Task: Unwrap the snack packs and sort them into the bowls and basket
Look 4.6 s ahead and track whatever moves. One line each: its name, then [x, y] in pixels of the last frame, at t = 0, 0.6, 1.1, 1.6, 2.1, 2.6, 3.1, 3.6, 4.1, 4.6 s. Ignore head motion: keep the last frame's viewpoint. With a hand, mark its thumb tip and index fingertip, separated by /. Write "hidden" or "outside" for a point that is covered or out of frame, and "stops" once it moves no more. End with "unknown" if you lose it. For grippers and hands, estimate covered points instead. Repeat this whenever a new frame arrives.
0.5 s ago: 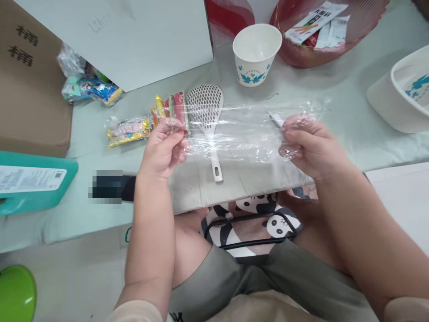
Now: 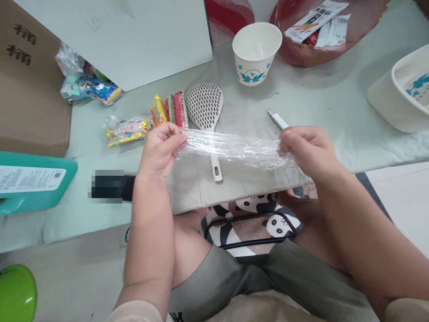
clear plastic wrap sheet: [233, 148] [233, 139] [232, 140] [235, 177] [220, 164] [215, 157] [270, 137] [220, 150] [257, 139] [244, 157]
left hand: [188, 132]/[176, 137] [191, 137]/[182, 134] [186, 129]/[177, 135] [221, 140]/[205, 114] unknown
right hand: [274, 133]/[285, 153] [268, 137]/[278, 138] [278, 128]/[275, 145] [255, 148]/[244, 153] [225, 207]/[224, 207] [239, 219]/[228, 223] [302, 102]/[285, 91] [232, 183]/[225, 192] [259, 166]/[236, 142] [244, 187]/[239, 188]

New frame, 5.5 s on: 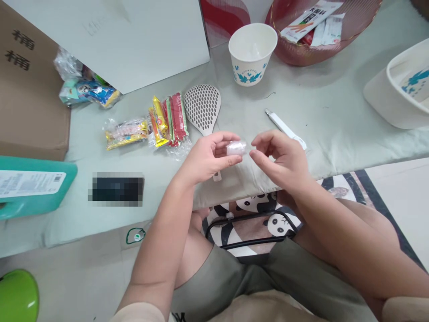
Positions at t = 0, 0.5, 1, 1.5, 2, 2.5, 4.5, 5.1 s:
clear plastic wrap sheet: [236, 148] [238, 153] [246, 128] [254, 76] hidden hidden hidden hidden
bunch of green and red snack bars: [175, 119] [175, 119] [175, 119] [175, 119] [174, 115] hidden [228, 118] [235, 142]
clear plastic wrap sheet: [177, 132] [177, 132] [177, 132] [177, 132] [173, 115] hidden [228, 113] [235, 142]
left hand: [248, 161]/[241, 144] [248, 160]/[240, 152] [224, 137]/[221, 133] [187, 128]/[194, 130] [190, 142]/[183, 122] unknown
right hand: [247, 153]/[247, 153] [237, 159]/[235, 151] [246, 126]/[250, 130] [249, 86]/[251, 68] [221, 158]/[217, 150] [225, 159]/[222, 152] [229, 149]/[234, 137] [252, 124]/[245, 112]

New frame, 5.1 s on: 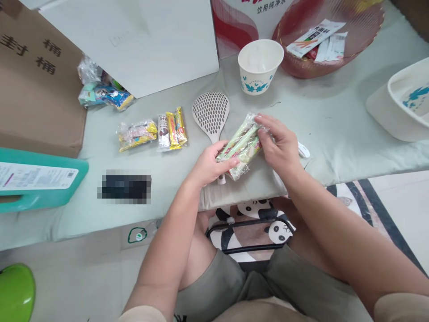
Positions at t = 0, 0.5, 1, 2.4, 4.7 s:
bunch of green and red snack bars: [241, 147] [238, 158] [229, 151] [227, 139] hidden
clear plastic wrap sheet: [241, 147] [239, 160] [229, 147] [227, 134] hidden
white utility knife: [302, 150] [302, 150] [281, 129] [247, 158] [272, 144]
left hand: [244, 160]/[238, 148] [245, 172]/[244, 131] [236, 159]/[233, 133] [230, 152]/[232, 130] unknown
right hand: [258, 131]/[252, 119] [249, 146]/[239, 134] [273, 133]/[272, 115] [238, 145]/[236, 153] [232, 172]/[229, 173]

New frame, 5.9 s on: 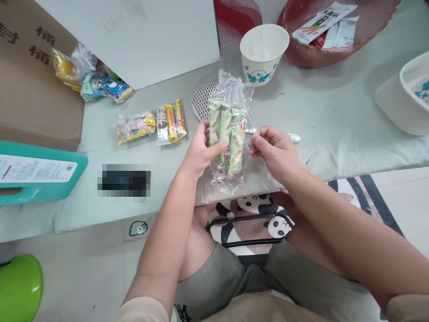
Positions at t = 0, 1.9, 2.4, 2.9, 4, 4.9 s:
bunch of green and red snack bars: [227, 136] [245, 144] [245, 143] [251, 142] [283, 131] [336, 21]
clear plastic wrap sheet: [229, 131] [195, 110] [190, 118] [192, 103] [192, 103] [220, 85]
left hand: [232, 142]/[218, 127] [97, 85]/[145, 65] [155, 114]/[159, 121] [175, 129]/[176, 146] [246, 136]/[238, 132] [211, 120]/[212, 126]
right hand: [247, 135]/[253, 142] [247, 135]/[242, 130] [235, 149]/[250, 123] [240, 148]/[254, 124] [267, 132]/[291, 112] [326, 76]/[349, 51]

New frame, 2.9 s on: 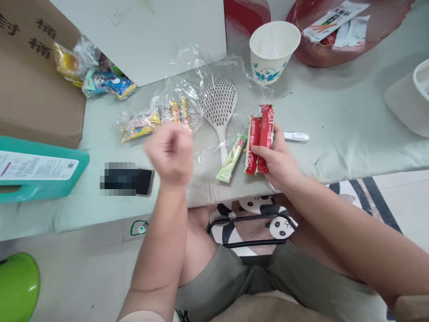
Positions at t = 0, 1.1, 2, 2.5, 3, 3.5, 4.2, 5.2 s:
bunch of green and red snack bars: [259, 141] [294, 129] [351, 19] stops
clear plastic wrap sheet: [204, 98] [204, 98] [235, 80] [268, 126] [252, 148] [247, 136] [246, 132] [243, 129]
left hand: [186, 125]/[186, 143] [257, 134]/[248, 130] [222, 117]/[223, 124] [271, 155]/[276, 154] [190, 105]/[217, 132] [196, 117]/[193, 125] [185, 123]/[184, 127] [202, 122]/[194, 118]
right hand: [250, 147]/[264, 122] [280, 130]/[304, 111] [342, 74]/[367, 48] [277, 132]/[280, 116] [284, 152]/[270, 124] [304, 116]/[291, 111] [301, 120]/[293, 125] [288, 122]/[301, 122]

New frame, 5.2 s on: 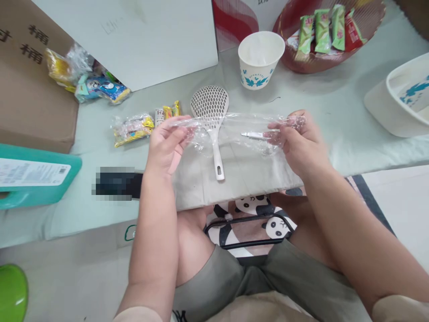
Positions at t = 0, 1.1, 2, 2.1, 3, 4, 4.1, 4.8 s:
clear plastic wrap sheet: [231, 132] [235, 140] [228, 136] [226, 137] [213, 158] [231, 160] [245, 145] [240, 156]
left hand: [192, 127]/[185, 122] [191, 127]/[183, 129] [184, 132]/[182, 134] [176, 122]/[176, 132] [193, 124]/[195, 123] [226, 139]/[235, 141] [227, 149]/[237, 151] [253, 163]/[252, 151]
right hand: [274, 125]/[286, 126] [270, 132]/[274, 129] [273, 136]/[270, 134] [271, 144]/[267, 143] [232, 201]/[232, 204] [238, 179]/[238, 189] [248, 163]/[240, 170] [243, 163]/[247, 174]

